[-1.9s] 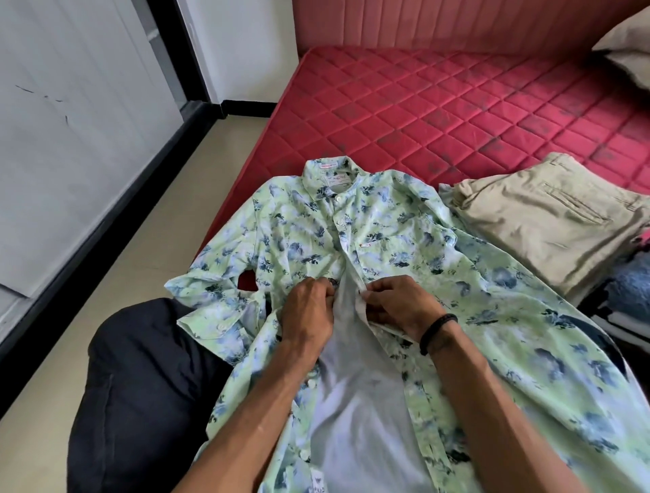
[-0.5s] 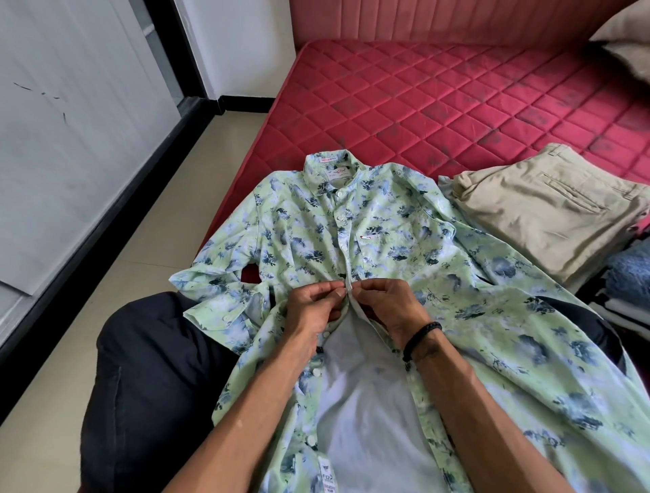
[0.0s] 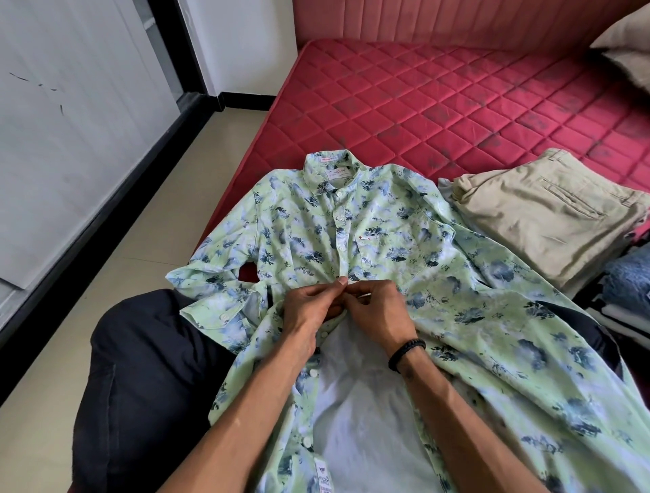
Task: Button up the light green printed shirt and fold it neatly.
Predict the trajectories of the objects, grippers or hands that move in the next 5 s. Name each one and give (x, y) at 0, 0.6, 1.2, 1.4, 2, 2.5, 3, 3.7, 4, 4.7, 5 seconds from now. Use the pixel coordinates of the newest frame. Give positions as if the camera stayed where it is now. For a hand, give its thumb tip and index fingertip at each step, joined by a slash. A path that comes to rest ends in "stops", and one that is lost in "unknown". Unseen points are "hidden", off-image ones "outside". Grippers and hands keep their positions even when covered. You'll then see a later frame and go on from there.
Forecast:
light green printed shirt: (371, 264) (369, 263) (368, 260) (367, 254) (364, 250) (366, 257) (364, 261) (368, 262) (366, 267) stops
left hand: (346, 282)/(344, 285) (340, 287)/(329, 279) (342, 287)/(328, 281) (340, 279)/(328, 274) (327, 249)/(320, 242) (322, 296)/(324, 281) (331, 302)/(330, 297) (333, 298)/(332, 295) (346, 299)/(346, 295) (355, 299)/(351, 295) (346, 296)/(342, 292)
right hand: (347, 294)/(338, 291) (345, 293)/(350, 293) (347, 288)/(349, 292) (346, 279)/(346, 283) (345, 296)/(349, 280) (345, 291)/(357, 281) (364, 298)/(360, 292) (364, 294)/(365, 298) (354, 301)/(359, 310) (353, 299)/(354, 301) (351, 296)/(349, 300)

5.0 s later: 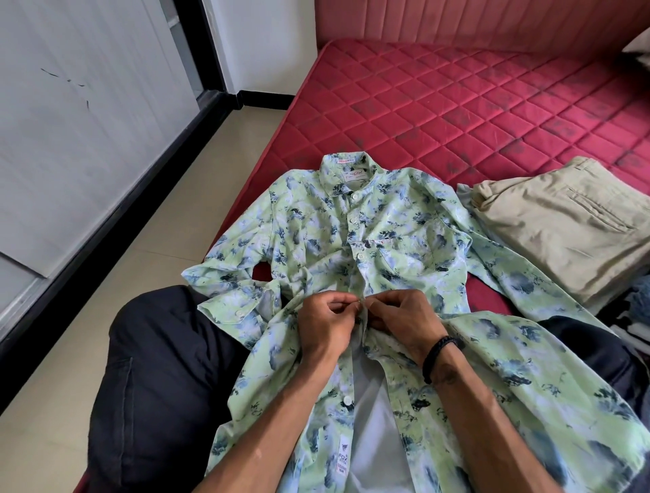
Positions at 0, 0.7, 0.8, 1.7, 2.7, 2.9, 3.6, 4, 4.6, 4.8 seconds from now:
left hand: (359, 302)/(356, 297) (367, 301)/(363, 292) (367, 303)/(362, 293) (365, 301)/(362, 296) (355, 301)/(353, 295) (357, 301)/(357, 294) (359, 293)/(353, 295) (349, 293)/(344, 289) (350, 298)/(346, 291) (350, 299)/(347, 292)
right hand: (365, 302)/(362, 306) (367, 304)/(364, 313) (369, 306)/(363, 315) (370, 294)/(369, 304) (362, 302)/(359, 303) (362, 303)/(364, 302) (353, 305)/(361, 306) stops

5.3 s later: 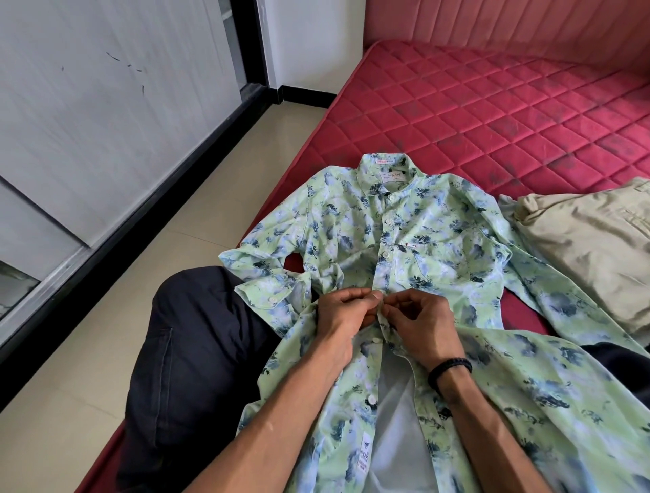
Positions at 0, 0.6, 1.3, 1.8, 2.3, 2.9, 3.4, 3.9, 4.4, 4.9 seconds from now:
light green printed shirt: (401, 276) (406, 276) (396, 283) (387, 268) (399, 271) (399, 273) (393, 271) (391, 276) stops
left hand: (385, 296)/(378, 293) (389, 300)/(382, 294) (384, 251)/(377, 240) (374, 256)/(370, 249) (380, 294)/(381, 291) (391, 300)/(388, 296) (385, 300)/(382, 296) (386, 297)/(381, 297) (381, 299)/(370, 292) (376, 298)/(369, 289)
right hand: (384, 307)/(385, 306) (388, 306)/(392, 303) (387, 245)/(387, 246) (383, 305)/(391, 307) (407, 298)/(409, 312) (390, 301)/(389, 305) (394, 299)/(384, 306) (383, 307)/(385, 306) (385, 306)/(385, 310) (382, 297)/(383, 300)

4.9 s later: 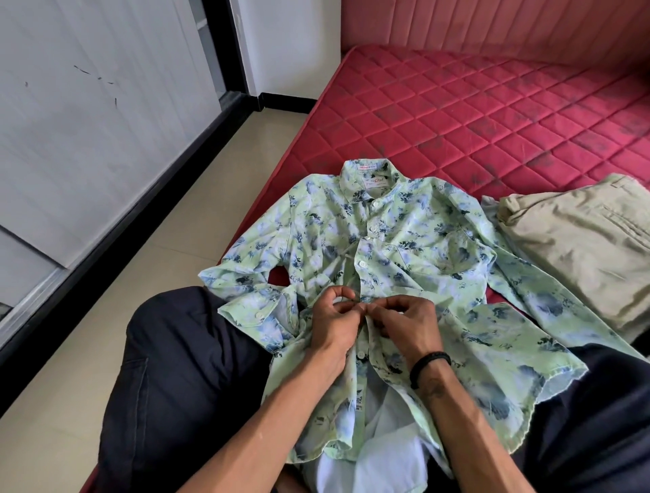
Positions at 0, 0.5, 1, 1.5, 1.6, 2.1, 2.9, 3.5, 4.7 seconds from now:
light green printed shirt: (378, 285) (380, 286) (381, 293) stops
left hand: (364, 307)/(356, 299) (370, 306)/(363, 297) (370, 307)/(366, 300) (360, 358)/(366, 354) (346, 368)/(358, 362) (374, 358)/(369, 358) (371, 351)/(371, 344) (371, 344)/(373, 340) (372, 343)/(373, 334)
right hand: (370, 307)/(372, 310) (374, 312)/(375, 313) (353, 379)/(381, 353) (392, 360)/(402, 368) (397, 364)/(405, 374) (379, 351)/(383, 355) (376, 350)/(381, 349) (379, 342)/(383, 347) (375, 343)/(382, 351)

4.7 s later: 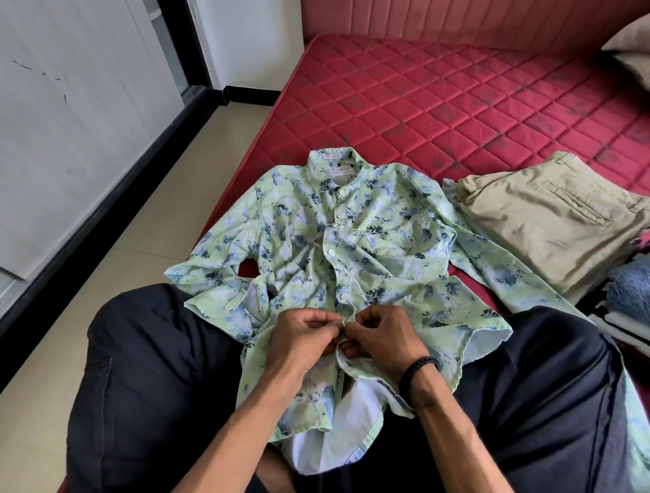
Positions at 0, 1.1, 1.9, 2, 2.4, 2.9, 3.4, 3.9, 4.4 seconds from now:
left hand: (341, 327)/(341, 318) (343, 329)/(344, 323) (339, 322)/(332, 312) (338, 320)/(331, 310) (336, 320)/(332, 311) (337, 319)/(334, 312) (337, 320)/(332, 315) (335, 321)/(327, 313) (336, 322)/(333, 309)

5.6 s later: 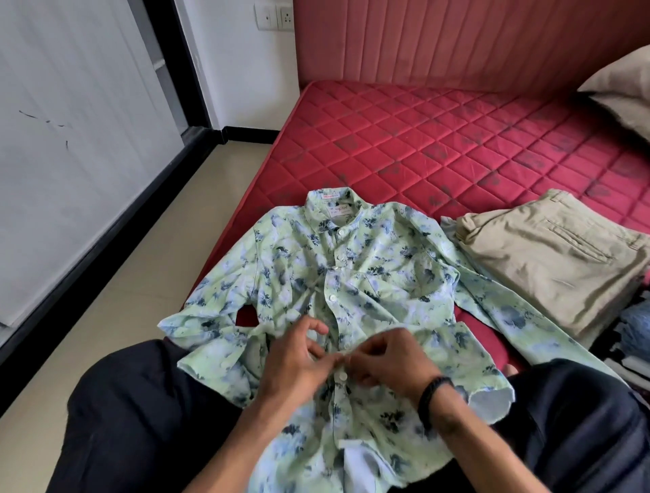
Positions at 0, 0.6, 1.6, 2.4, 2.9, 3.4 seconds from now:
light green printed shirt: (340, 320) (345, 288) (401, 24) (386, 117) outside (361, 229)
left hand: (341, 351)/(329, 329) (296, 214)/(284, 214) unknown
right hand: (346, 360)/(352, 370) (396, 213)/(396, 208) outside outside outside (450, 313)/(446, 305)

